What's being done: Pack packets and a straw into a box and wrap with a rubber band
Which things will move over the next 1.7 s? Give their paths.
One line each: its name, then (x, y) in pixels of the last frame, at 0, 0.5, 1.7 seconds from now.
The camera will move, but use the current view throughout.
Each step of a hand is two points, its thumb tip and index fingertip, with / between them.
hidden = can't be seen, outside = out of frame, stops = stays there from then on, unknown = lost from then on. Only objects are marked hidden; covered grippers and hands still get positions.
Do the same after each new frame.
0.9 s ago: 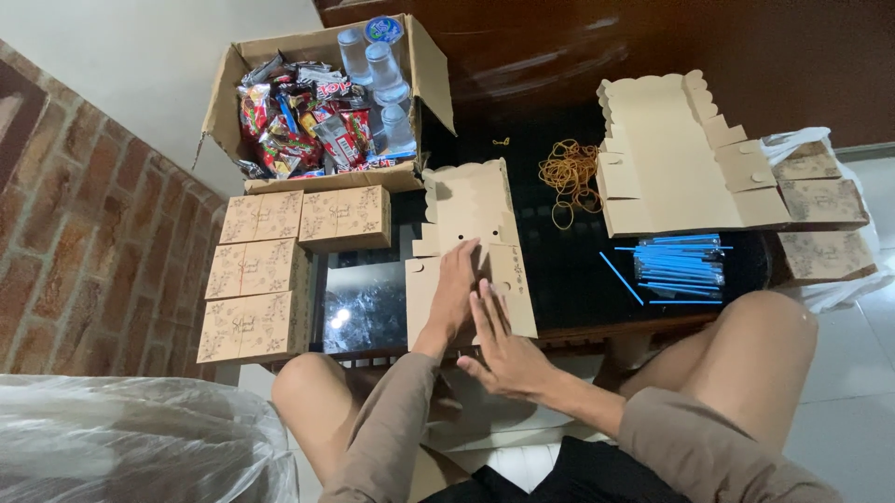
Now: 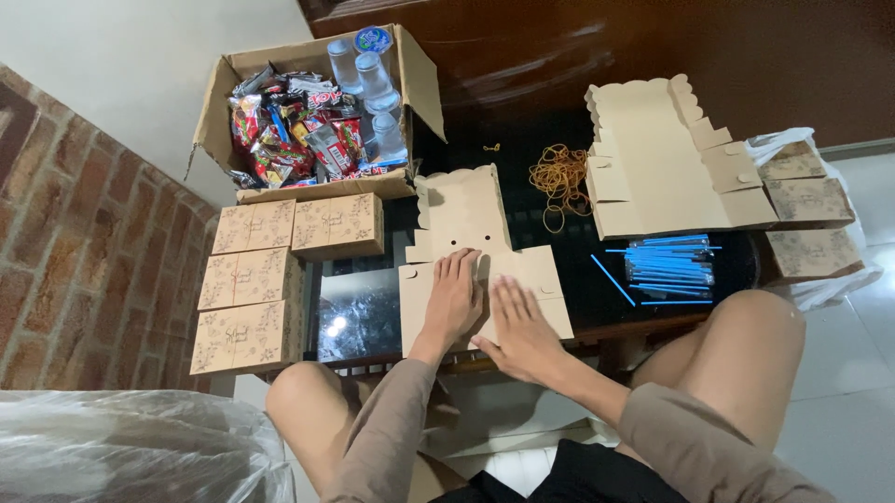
right hand: (469, 339)/(491, 291) (501, 285)/(504, 246) (484, 305)/(496, 270)

